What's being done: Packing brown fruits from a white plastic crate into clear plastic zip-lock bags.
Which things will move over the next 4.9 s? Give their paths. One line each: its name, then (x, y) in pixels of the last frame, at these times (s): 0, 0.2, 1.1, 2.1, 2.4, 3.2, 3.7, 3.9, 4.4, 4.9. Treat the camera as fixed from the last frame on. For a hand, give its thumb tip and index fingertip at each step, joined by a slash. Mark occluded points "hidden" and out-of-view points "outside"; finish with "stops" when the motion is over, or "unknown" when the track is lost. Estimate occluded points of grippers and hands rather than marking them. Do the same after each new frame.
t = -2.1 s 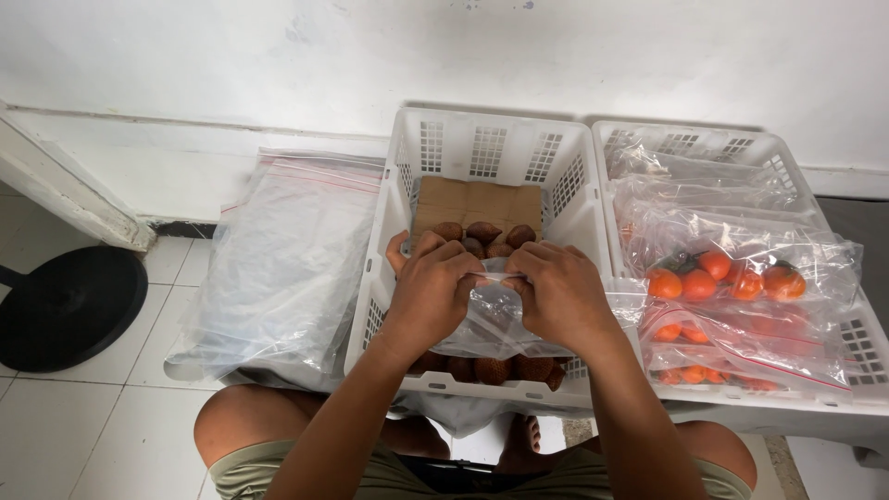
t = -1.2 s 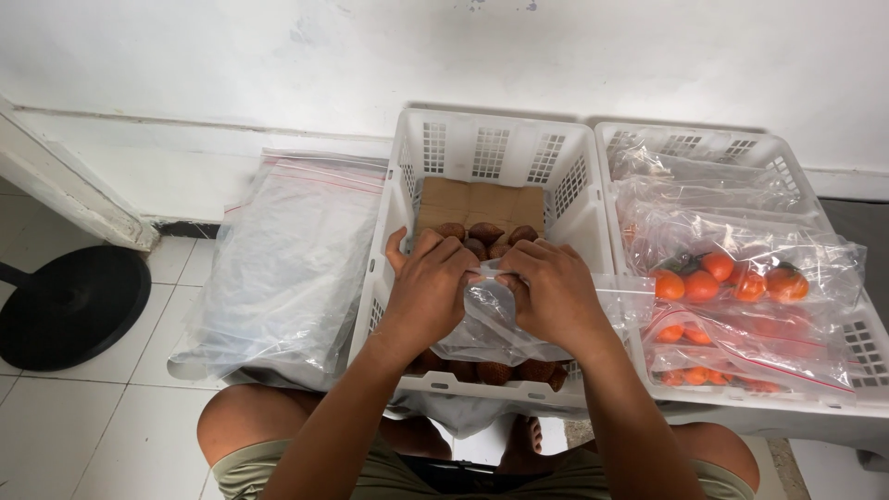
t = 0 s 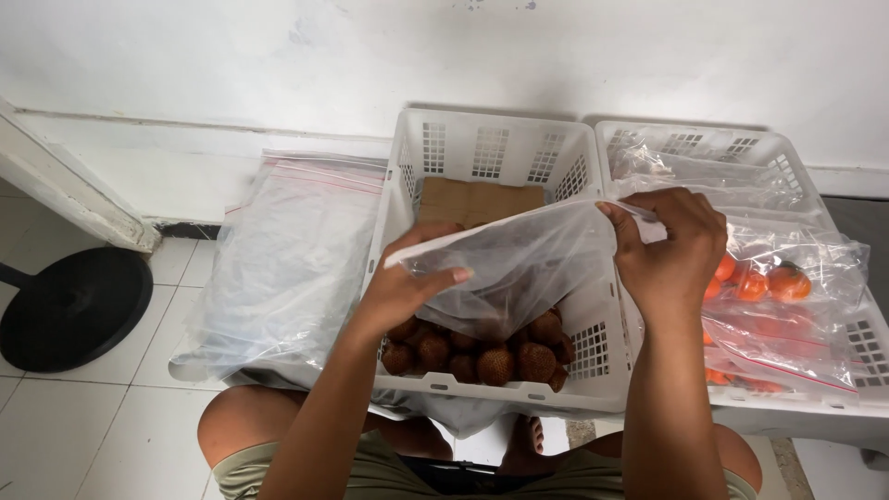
clear zip-lock bag of brown fruits: (507, 271) (502, 249) (492, 206) (494, 203) (493, 234) (501, 240) (504, 254) (504, 242) (509, 188) (505, 170)
left hand: (471, 273)/(455, 231) (436, 234)/(437, 251) (427, 233)/(440, 238) (410, 219)/(424, 230) (407, 218)/(415, 222) (437, 232)/(425, 244) (427, 231)/(442, 244) (479, 295)/(433, 212) (481, 199)/(435, 148) (458, 173)/(443, 157)
right hand: (605, 199)/(621, 206) (621, 196)/(707, 158) (527, 266)/(525, 256) (566, 222)/(554, 246) (560, 226)/(557, 257) (576, 228)/(583, 231) (590, 231)/(575, 256) (546, 287)/(567, 232) (531, 203)/(570, 167) (535, 187)/(566, 168)

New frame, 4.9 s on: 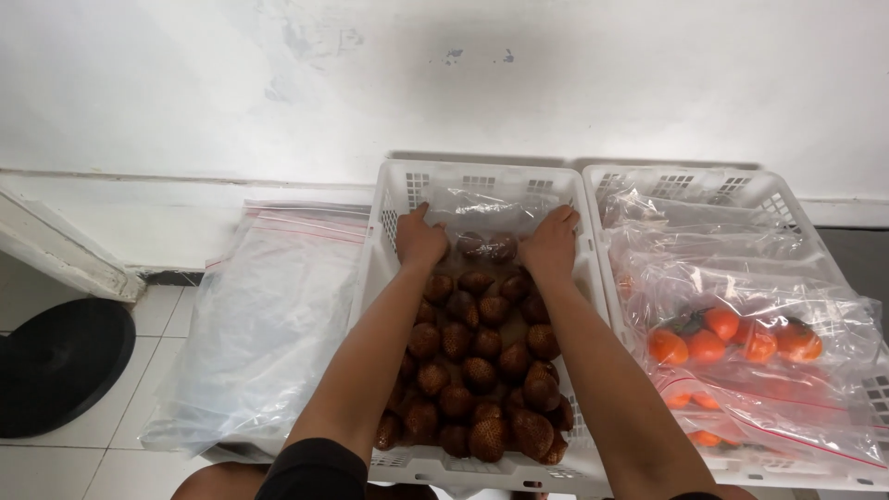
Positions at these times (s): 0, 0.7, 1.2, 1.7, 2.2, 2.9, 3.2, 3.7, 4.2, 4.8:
clear zip-lock bag of brown fruits: (489, 225) (433, 221) (482, 237) stops
clear zip-lock bag with red seal: (271, 322) (271, 322) (271, 322) (270, 337) (231, 335) (489, 250) (556, 252) (478, 309) (479, 299) (464, 307)
left hand: (442, 225)/(426, 208) (408, 255)/(414, 237) (273, 312)/(275, 299) (288, 341)/(284, 338) (232, 290)/(235, 297) (334, 271)/(268, 257) (478, 341)/(462, 280) (387, 302)/(403, 287) (429, 287)/(384, 279) (452, 293)/(459, 299)
right hand: (522, 237)/(553, 218) (437, 257)/(441, 232) (293, 311)/(299, 287) (319, 369)/(312, 317) (259, 303)/(264, 298) (510, 250)/(505, 253) (573, 259)/(575, 247) (571, 272)/(582, 254) (495, 289)/(493, 315) (458, 329)/(460, 295)

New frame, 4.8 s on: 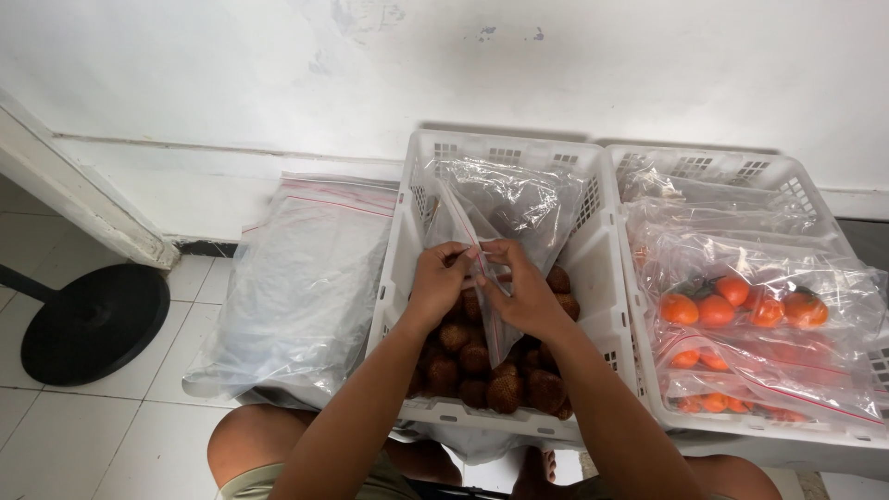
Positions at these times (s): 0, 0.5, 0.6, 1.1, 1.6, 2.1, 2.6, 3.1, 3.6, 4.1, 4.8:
clear zip-lock bag with red seal: (489, 253) (482, 256) (487, 252) (487, 273) (518, 263) (498, 244) (500, 284) (500, 295) (497, 306) (501, 301) (493, 281)
left hand: (477, 247)/(482, 254) (474, 237)/(470, 255) (449, 233)/(461, 245) (452, 231)/(466, 248) (478, 294)/(474, 262) (416, 256)/(414, 236) (395, 254)/(392, 292) (408, 281)/(416, 272) (409, 295)/(393, 273) (410, 281)/(405, 282) (415, 281)/(418, 268)
right hand: (482, 276)/(484, 248) (497, 258)/(493, 263) (527, 246)/(516, 248) (545, 280)/(568, 218) (578, 231)/(571, 236) (577, 272)/(568, 260) (585, 312)/(580, 296) (588, 289)/(579, 283) (594, 313)/(579, 312) (597, 301)/(595, 301) (576, 275)/(592, 282)

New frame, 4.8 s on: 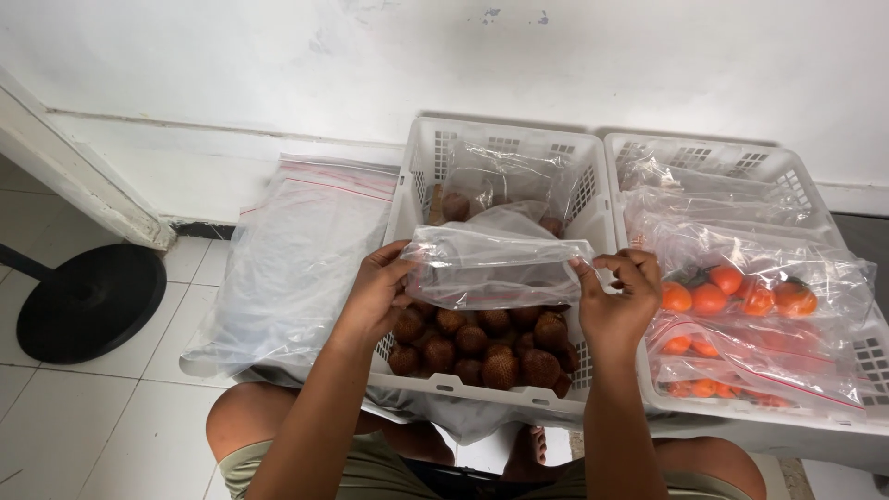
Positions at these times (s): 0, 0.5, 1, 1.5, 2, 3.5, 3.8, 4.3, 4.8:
clear zip-lock bag with red seal: (496, 261) (498, 303) (511, 294) (488, 282) (505, 268) (493, 262) (495, 260) (499, 251) (498, 263)
left hand: (417, 261)/(421, 249) (412, 300)/(427, 302) (445, 284)/(462, 300) (457, 297)/(433, 251) (419, 281)/(423, 295) (484, 288)/(493, 232) (476, 294)/(491, 219) (484, 263)/(495, 232) (478, 340)/(476, 344)
right hand: (577, 257)/(593, 264) (580, 277)/(564, 274) (621, 266)/(603, 262) (536, 301)/(539, 288) (598, 278)/(609, 277) (505, 280)/(491, 245) (494, 295)/(511, 234) (515, 274)/(510, 238) (491, 380)/(507, 353)

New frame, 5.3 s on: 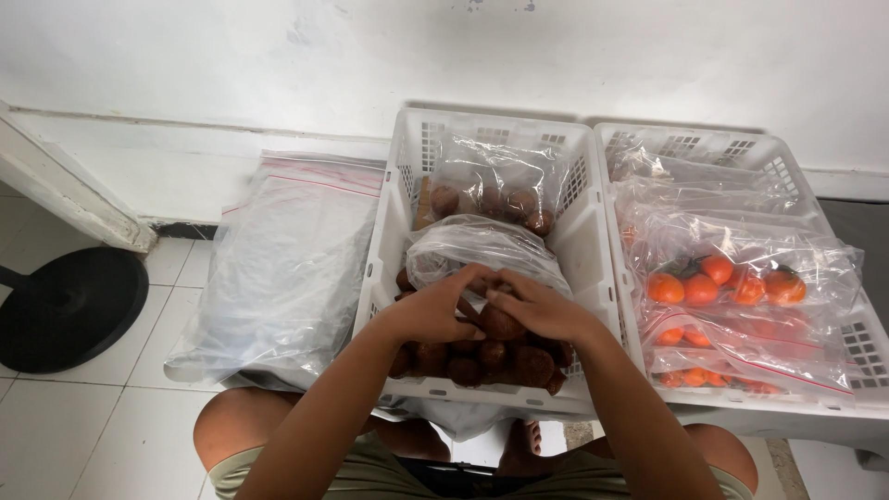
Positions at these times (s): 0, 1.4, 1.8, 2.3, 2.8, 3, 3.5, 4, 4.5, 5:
clear zip-lock bag with red seal: (485, 254) (492, 244) (493, 248) (478, 262) (478, 262) (478, 262) (481, 257) (488, 250) (487, 229) (481, 224)
brown salak fruit: (500, 321) (501, 260) hidden hidden hidden hidden hidden hidden hidden hidden
brown salak fruit: hidden hidden hidden hidden (467, 332) (472, 304) (477, 285) (518, 244) hidden hidden
left hand: (485, 337)/(499, 287) (470, 277)/(460, 228) (484, 278)/(484, 279) (442, 311)/(461, 304) (440, 307)/(463, 290) (438, 310)/(471, 274) (470, 304)/(470, 269) (464, 280)/(461, 224) (458, 248)/(455, 211) (471, 318)/(469, 316)
right hand: (484, 293)/(482, 291) (516, 256)/(525, 219) (503, 275)/(490, 264) (474, 336)/(470, 321) (462, 362)/(463, 321) (462, 314)/(464, 296) (458, 305)/(475, 271) (515, 264)/(533, 220) (521, 257)/(518, 222) (498, 320)/(502, 314)

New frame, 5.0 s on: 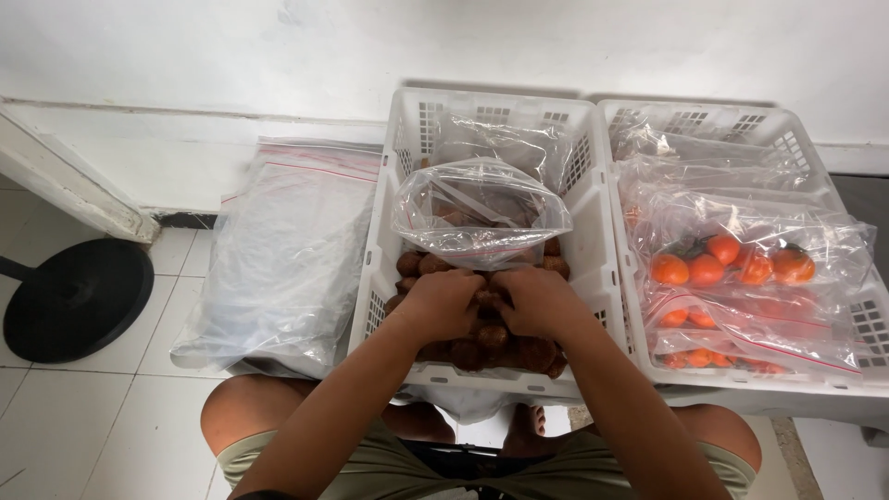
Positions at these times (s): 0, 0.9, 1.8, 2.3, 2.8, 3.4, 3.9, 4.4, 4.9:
brown salak fruit: (488, 299) (487, 286) (489, 219) (481, 226) hidden hidden hidden hidden hidden
large brown salak fruit: (536, 351) (536, 351) (536, 351) (536, 351) (536, 351) (519, 324) (511, 272) (502, 258) (454, 213)
left hand: (472, 303)/(470, 302) (503, 306)/(489, 276) (455, 234)/(456, 218) (447, 265)/(454, 249) (473, 272)/(453, 290) (507, 346)/(519, 298) (506, 284)/(514, 249) (470, 242)/(468, 298) (434, 218)/(426, 209)
right hand: (500, 305)/(504, 299) (481, 263)/(481, 277) (484, 236)/(496, 189) (504, 217)/(495, 193) (492, 267)/(479, 265) (513, 346)/(522, 313) (538, 264)/(515, 250) (489, 280)/(493, 243) (456, 234)/(455, 195)

